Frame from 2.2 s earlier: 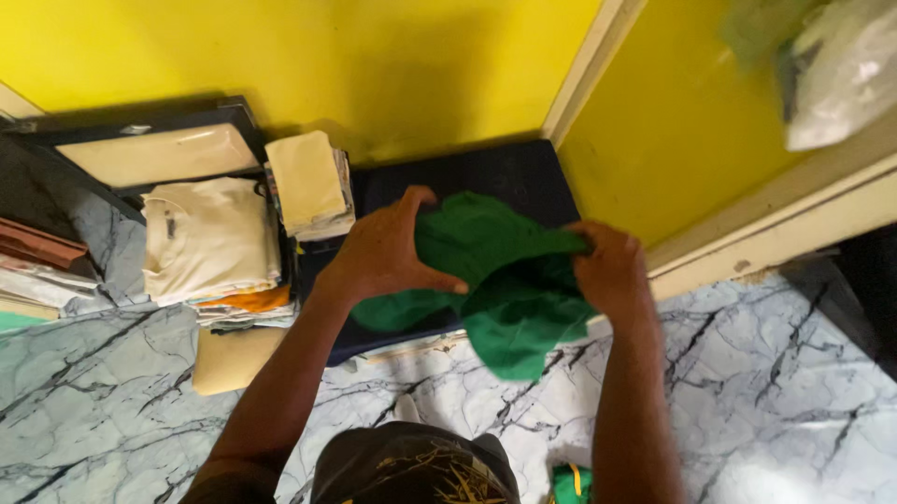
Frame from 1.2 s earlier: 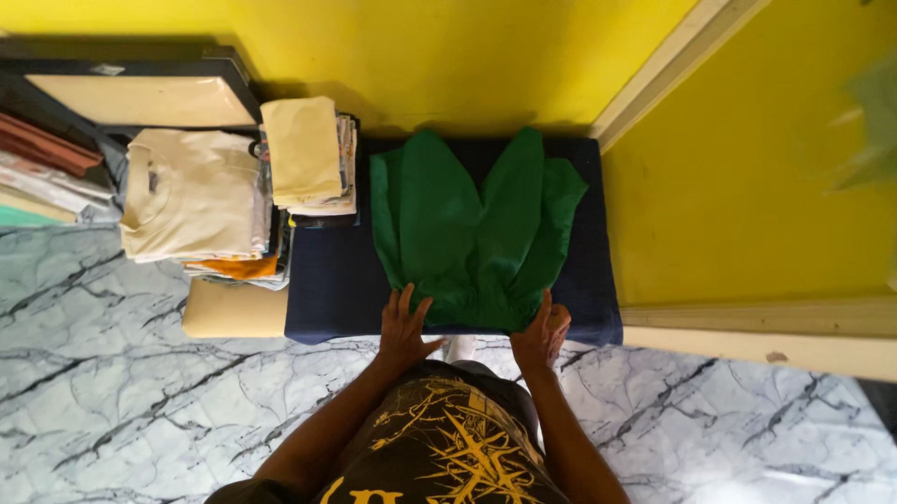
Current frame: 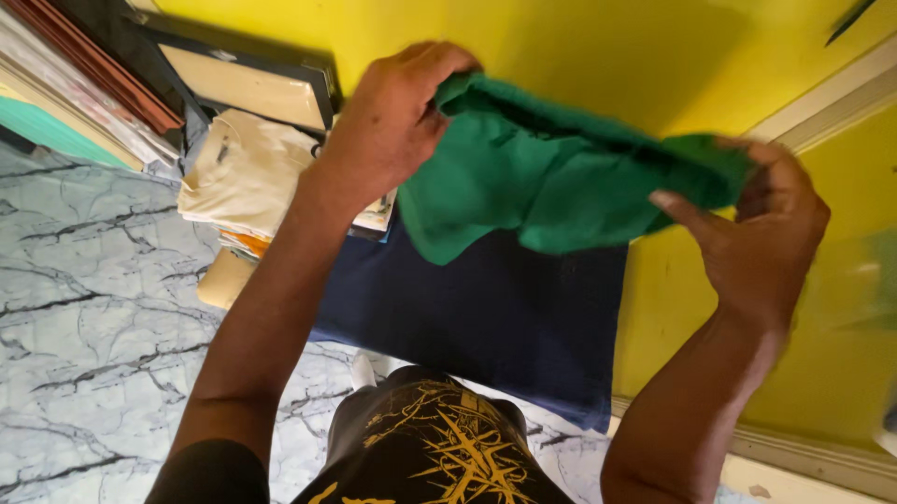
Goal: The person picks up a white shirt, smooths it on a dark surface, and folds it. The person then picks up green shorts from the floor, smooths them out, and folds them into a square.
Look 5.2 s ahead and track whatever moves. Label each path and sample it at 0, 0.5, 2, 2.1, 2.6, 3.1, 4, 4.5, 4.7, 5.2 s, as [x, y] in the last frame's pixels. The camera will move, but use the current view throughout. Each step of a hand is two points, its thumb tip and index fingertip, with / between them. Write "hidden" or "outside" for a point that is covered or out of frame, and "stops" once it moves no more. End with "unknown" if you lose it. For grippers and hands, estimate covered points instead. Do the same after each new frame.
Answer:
green shorts: [554, 171] [526, 198] [500, 180] [490, 185] [515, 216] [492, 255] [512, 239] [499, 274] stops
left hand: [463, 105]/[477, 68] [495, 107]/[471, 114] [494, 93]/[485, 88] [468, 108]/[460, 108] [416, 194]/[418, 202] [375, 272]/[376, 276] [399, 238]/[401, 240] [391, 305]/[379, 305] [387, 312]/[377, 312] [408, 265]/[394, 251]
right hand: [666, 193]/[714, 153] [644, 144]/[651, 173] [509, 262]/[522, 255] [546, 267]/[561, 272] [599, 182]/[632, 150] [476, 353]/[491, 359] [603, 336]/[609, 338] [541, 362]/[558, 369] [562, 376]/[572, 388] [571, 315]/[588, 315]

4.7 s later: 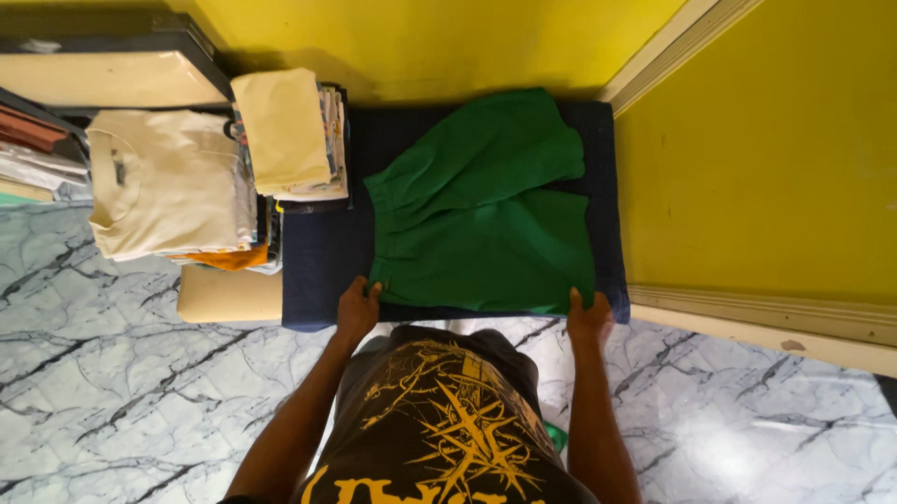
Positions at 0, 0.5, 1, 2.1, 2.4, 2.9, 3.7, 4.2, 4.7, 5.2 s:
green shorts: [485, 210] [481, 216] [480, 209] [481, 201] [482, 192] [482, 205] [478, 235] [459, 230] [455, 211] [455, 205]
left hand: [378, 285]/[368, 288] [383, 230]/[362, 219] [373, 182]/[364, 178] [368, 186]/[367, 193] [387, 202]/[355, 202] [396, 271]/[379, 277] [390, 335]/[395, 320] [375, 310]/[369, 305] [354, 255]/[344, 255] [354, 252]/[347, 246]
right hand: [574, 291]/[586, 299] [570, 231]/[587, 224] [561, 154]/[572, 151] [597, 180]/[602, 195] [571, 183]/[609, 166] [563, 290]/[591, 266] [590, 336]/[594, 322] [604, 237]/[611, 226] [490, 114]/[497, 104] [489, 121]/[487, 111]

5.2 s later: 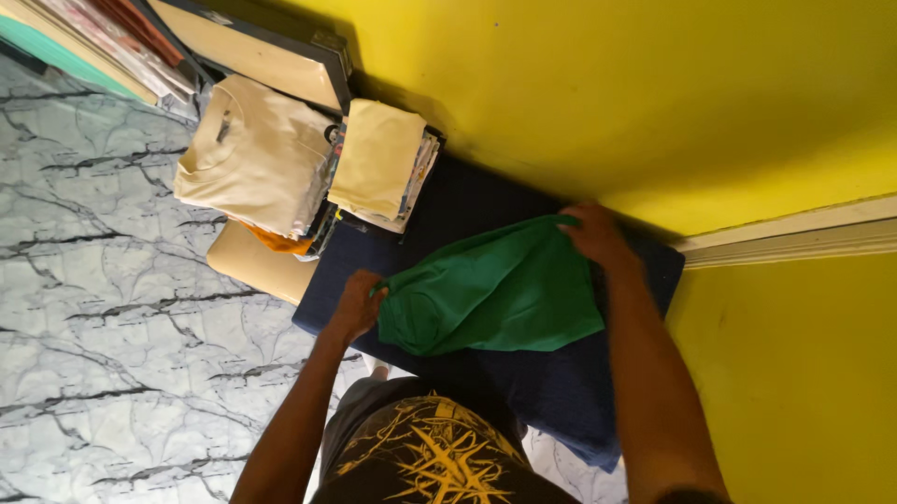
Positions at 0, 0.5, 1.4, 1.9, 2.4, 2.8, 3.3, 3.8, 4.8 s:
green shorts: [496, 288] [549, 257] [518, 312] [524, 316] [516, 316] [511, 312] [509, 307] [518, 312] [512, 316]
left hand: [386, 291]/[383, 283] [410, 267]/[421, 256] [415, 319]/[390, 310] [407, 301]/[404, 303] [408, 319]/[391, 292] [463, 333]/[446, 278] [458, 352]/[444, 279] [465, 354]/[448, 274] [521, 233]/[509, 242]
right hand: [561, 228]/[562, 216] [719, 320]/[723, 301] [578, 389]/[597, 398] [641, 374]/[655, 373] [597, 372]/[619, 369] [537, 257]/[548, 251] [502, 281]/[537, 254] [577, 299]/[615, 287] [529, 383]/[524, 378]

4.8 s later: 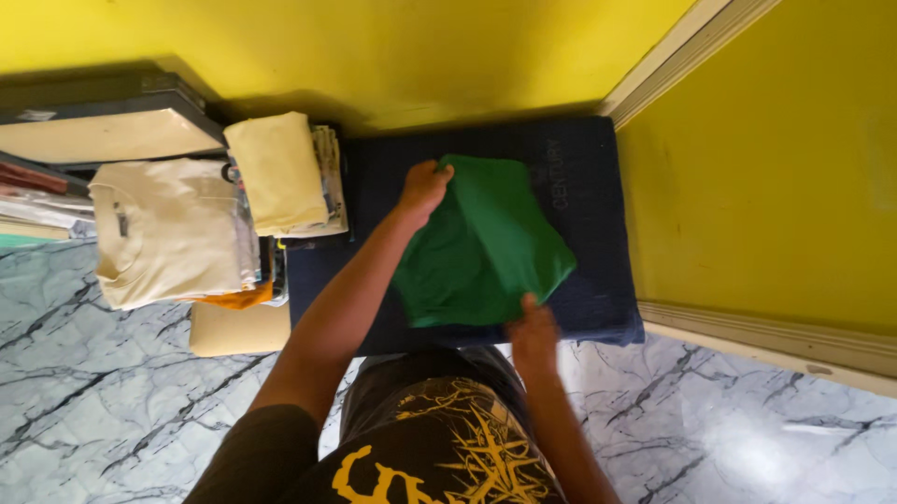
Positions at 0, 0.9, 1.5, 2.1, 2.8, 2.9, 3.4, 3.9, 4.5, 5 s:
green shorts: [481, 249] [465, 224] [449, 289] [444, 297] [484, 225] [464, 241] [466, 238] [468, 236] [472, 238] [469, 264]
left hand: [451, 169]/[445, 183] [378, 252]/[364, 217] [385, 313]/[374, 317] [395, 323]/[364, 306] [424, 262]/[439, 249] [430, 284]/[422, 271] [441, 263]/[429, 266] [433, 258]/[426, 257] [435, 279]/[409, 306] [448, 296]/[447, 292]
right hand: [524, 300]/[518, 299] [569, 276]/[566, 260] [505, 320]/[514, 313] [481, 290]/[501, 276] [459, 293]/[436, 261] [463, 325]/[438, 292] [497, 299]/[497, 280] [490, 272]/[503, 235] [491, 277]/[533, 241] [486, 319]/[478, 300]

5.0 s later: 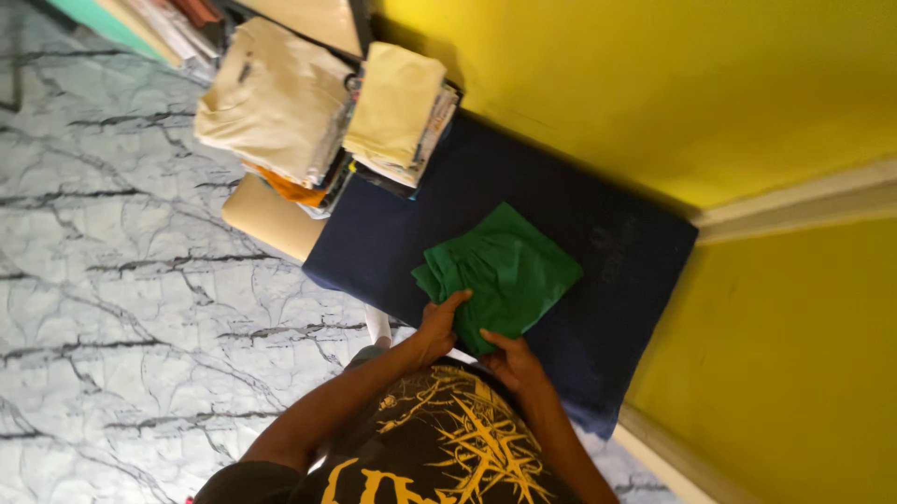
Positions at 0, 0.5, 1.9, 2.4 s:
green shorts: [499, 277] [449, 294] [244, 70] [248, 76]
left hand: [465, 292]/[464, 290] [398, 317]/[378, 292] [260, 128]/[201, 83] [267, 131]/[208, 83]
right hand: [486, 332]/[486, 313] [509, 273]/[503, 260] [207, 87]/[199, 29] [210, 63]/[232, 13]

